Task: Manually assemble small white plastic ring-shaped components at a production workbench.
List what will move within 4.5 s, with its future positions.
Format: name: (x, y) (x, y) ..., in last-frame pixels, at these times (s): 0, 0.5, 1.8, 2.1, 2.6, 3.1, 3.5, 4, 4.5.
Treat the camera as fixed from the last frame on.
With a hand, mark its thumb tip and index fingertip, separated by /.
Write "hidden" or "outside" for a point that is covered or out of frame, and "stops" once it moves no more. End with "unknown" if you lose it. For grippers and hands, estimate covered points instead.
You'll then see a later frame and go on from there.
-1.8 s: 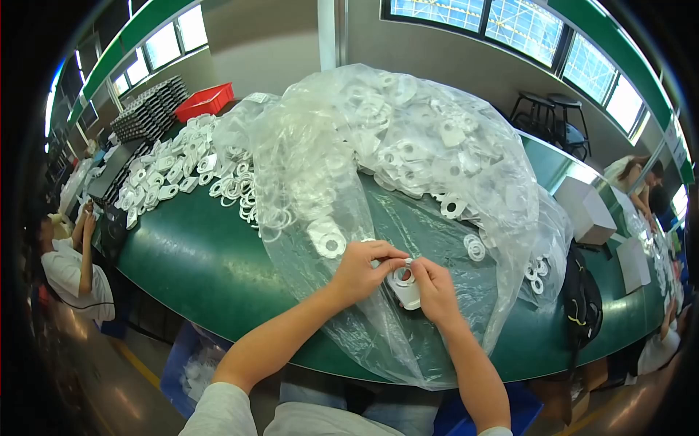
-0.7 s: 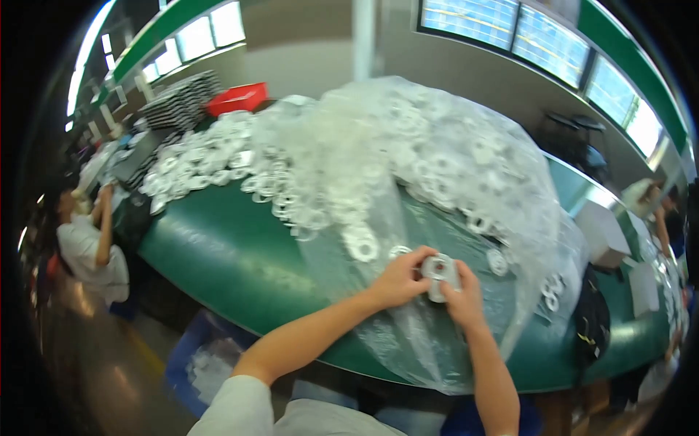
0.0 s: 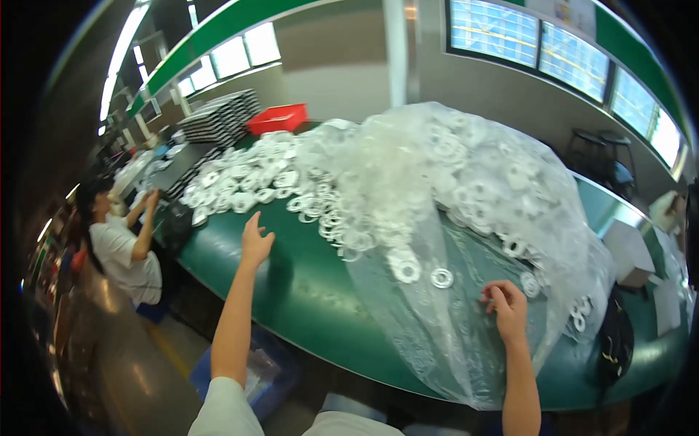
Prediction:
white plastic plate with round hole: (513, 245) (513, 245) (513, 245) (513, 245) (513, 245) (507, 243) (463, 302) (472, 317) (473, 315)
white round ring insert: (441, 278) (448, 279) (477, 326) (482, 318) (489, 299) (484, 300) (492, 295) (472, 306) (473, 303)
large clear plastic bag of white parts: (459, 207) (459, 207) (464, 212) (468, 212) (493, 221) (469, 214) stops
left hand: (270, 233)/(259, 211) (448, 294)/(456, 275) (386, 261)/(390, 250) (401, 272)/(406, 255) (475, 227)/(488, 215) (512, 248)/(507, 241) (461, 280)/(466, 281) (469, 309)/(481, 293) (469, 311)/(469, 296)
right hand: (494, 287)/(488, 288) (550, 287)/(548, 279) (478, 329)/(486, 319) (482, 318)/(491, 312) (495, 297)/(491, 295) (490, 296)/(486, 297) (499, 290)/(500, 281) (477, 302)/(478, 283) (477, 304)/(469, 295)

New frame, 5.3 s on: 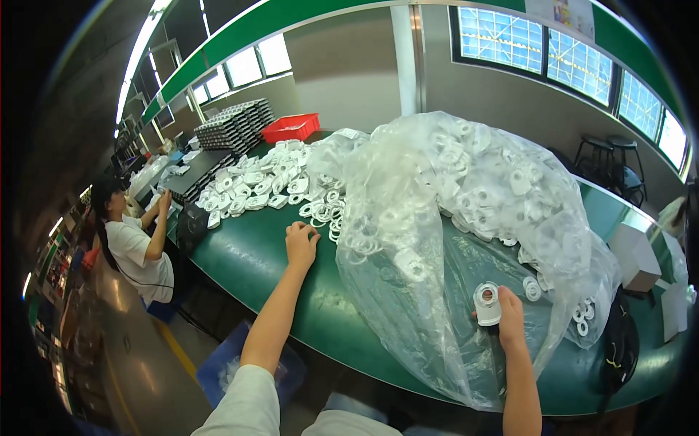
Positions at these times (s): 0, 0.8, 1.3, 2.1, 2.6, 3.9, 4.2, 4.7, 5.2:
white plastic plate with round hole: (487, 304) (486, 302) (491, 294) (486, 296) (485, 297) (479, 299) (480, 301) (479, 306) (475, 312)
white round ring insert: (487, 294) (484, 293) (489, 285) (485, 288) (485, 290) (478, 292) (479, 293) (478, 297) (473, 304)
thin white C-shaped ring: hidden (302, 234) (476, 269) (485, 286) (485, 288) (478, 291) (479, 292) (479, 295) (473, 302)
left hand: (317, 239)/(315, 231) (298, 220)/(299, 216) (462, 261)/(465, 256) (474, 284)/(475, 280) (471, 290)/(472, 285) (469, 286)/(470, 284) (467, 289)/(471, 287) (472, 295)/(479, 284) (473, 295)/(472, 291)
right hand: (504, 285)/(486, 294) (500, 284)/(482, 292) (508, 282)/(486, 283) (489, 295)/(485, 283) (485, 300)/(483, 284) (478, 304)/(474, 288) (481, 304)/(476, 290) (486, 291)/(473, 298) (484, 293)/(473, 306)

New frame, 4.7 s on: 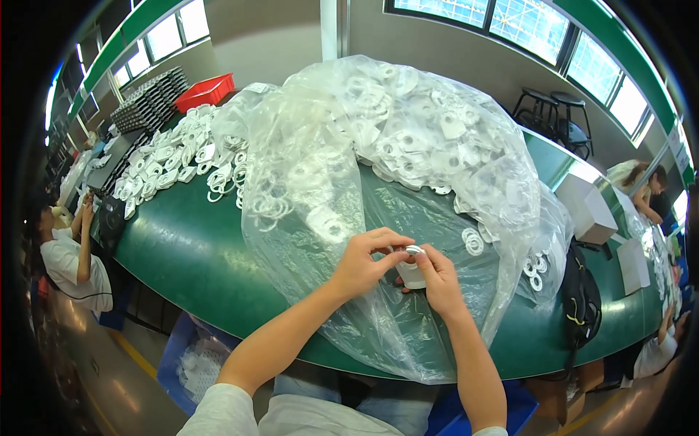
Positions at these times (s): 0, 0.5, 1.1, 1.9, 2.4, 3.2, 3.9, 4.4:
white plastic plate with round hole: (412, 269) (409, 276) (403, 264) (137, 208) stops
white plastic plate with round hole: hidden hidden hidden (211, 152) (211, 152) (242, 158) (365, 212) (317, 202)
white round ring insert: hidden hidden hidden hidden hidden (557, 288) (431, 208) (439, 237)
left hand: (404, 255)/(411, 241) (405, 254)/(404, 250) (396, 254)/(401, 242) (204, 214)/(199, 204) (222, 178)/(214, 167) (226, 158)/(229, 149) (344, 197)/(352, 192) (292, 203)/(296, 192)
right hand: (421, 250)/(406, 258) (419, 251)/(407, 267) (406, 271)/(397, 252) (437, 247)/(427, 249) (561, 294)/(554, 289) (554, 277)/(555, 275) (450, 208)/(443, 209) (447, 231)/(439, 232)

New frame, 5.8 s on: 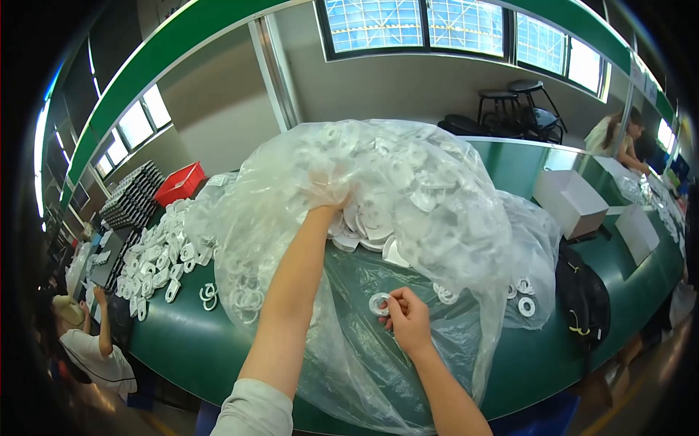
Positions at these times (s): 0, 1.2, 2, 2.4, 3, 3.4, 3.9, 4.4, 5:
large clear plastic bag of white parts: (366, 223) (366, 223) (386, 232) (376, 233) (366, 237) stops
white round ring insert: (380, 304) (373, 318) (370, 312) (369, 310) (379, 301) (394, 289) (394, 307) (376, 313) (380, 308)
white plastic plate with round hole: hidden hidden hidden (361, 257) (358, 256) (338, 265) (384, 315) (379, 321) (380, 321)
left hand: (355, 193)/(348, 167) (362, 211)/(356, 189) (361, 102)/(380, 118) (367, 128)/(379, 140) (360, 263)/(344, 241) (332, 264)/(326, 245) (375, 308)/(377, 294) (374, 308)/(374, 295) (352, 306)/(355, 296)
right hand: (392, 298)/(389, 301) (378, 312)/(379, 314) (376, 306)/(377, 307) (376, 305)/(377, 305) (385, 297)/(383, 297) (403, 285)/(397, 286) (387, 300)/(379, 293) (385, 301)/(385, 300) (392, 299)/(385, 305)

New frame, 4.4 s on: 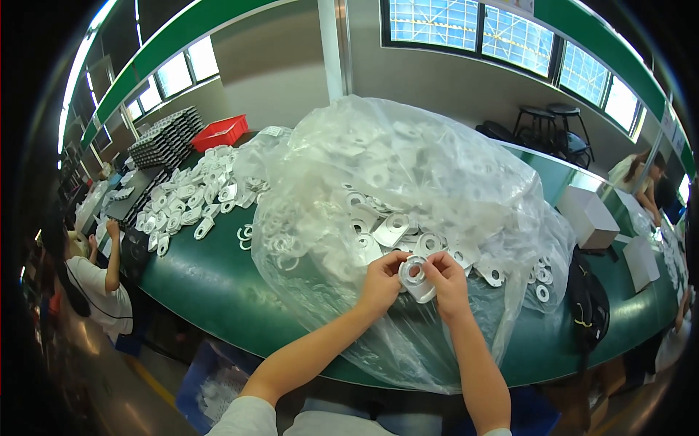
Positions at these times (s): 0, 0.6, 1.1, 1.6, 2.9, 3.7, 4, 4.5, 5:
white round ring insert: (414, 271) (420, 266) (417, 276) (406, 275) (396, 278) (392, 277) (389, 279) (396, 275) (399, 275)
white plastic plate with round hole: (417, 279) (421, 277) (419, 287) (408, 285) (399, 287) (395, 288) (392, 290) (398, 284) (401, 285)
thin white C-shaped ring: hidden (238, 237) (246, 235) (233, 242) (257, 313) (390, 274) (388, 276) (394, 273) (396, 272)
left hand: (414, 267)/(415, 255) (398, 260)/(401, 251) (239, 235)/(232, 236) (234, 224)/(236, 223) (256, 304)/(254, 301) (383, 267)/(383, 259) (386, 270)/(385, 263) (375, 264)/(378, 257) (384, 271)/(387, 263)
right hand: (425, 261)/(424, 261) (432, 260)/(423, 266) (437, 260)/(421, 269) (421, 267)/(407, 266) (410, 273)/(398, 268) (410, 275)/(394, 267) (401, 282)/(390, 269) (400, 286)/(398, 262) (403, 287)/(403, 259)

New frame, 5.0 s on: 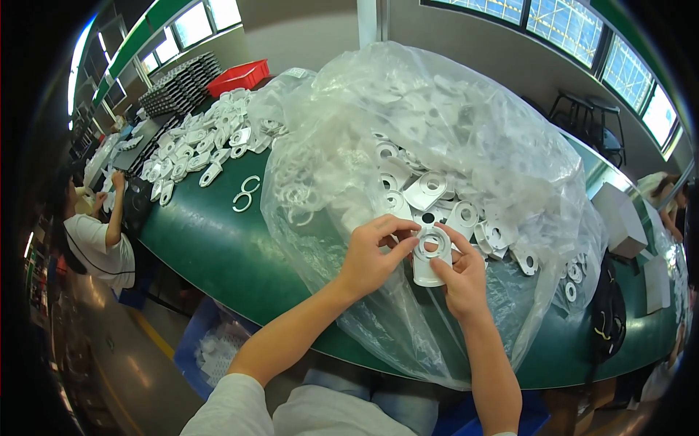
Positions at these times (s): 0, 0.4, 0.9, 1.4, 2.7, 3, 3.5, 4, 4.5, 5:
white round ring insert: (430, 245) (427, 244) (426, 246) (427, 247) (420, 266) (422, 260) (425, 264) (418, 259) (428, 246) (383, 243)
white plastic plate with round hole: (431, 258) (427, 255) (426, 257) (428, 259) (422, 277) (424, 274) (425, 275) (419, 271) (428, 257) (386, 253)
thin white C-shaped ring: (430, 243) (428, 241) (427, 244) (428, 244) (420, 263) (423, 258) (425, 262) (418, 257) (428, 245) (383, 241)
left hand: (415, 239)/(419, 230) (412, 237)/(414, 230) (412, 237)/(415, 236) (412, 242)/(415, 238) (417, 252)/(418, 246) (422, 255)/(424, 241) (417, 256)/(421, 249) (415, 251)/(419, 242) (416, 259)/(423, 246) (358, 244)/(363, 239)
right hand: (432, 261)/(436, 227) (432, 254)/(429, 234) (431, 254)/(427, 238) (434, 253)/(428, 239) (431, 254)/(427, 266) (439, 248)/(430, 264) (432, 262)/(429, 263) (429, 259)/(421, 258) (427, 265)/(428, 244) (427, 270)/(426, 242)

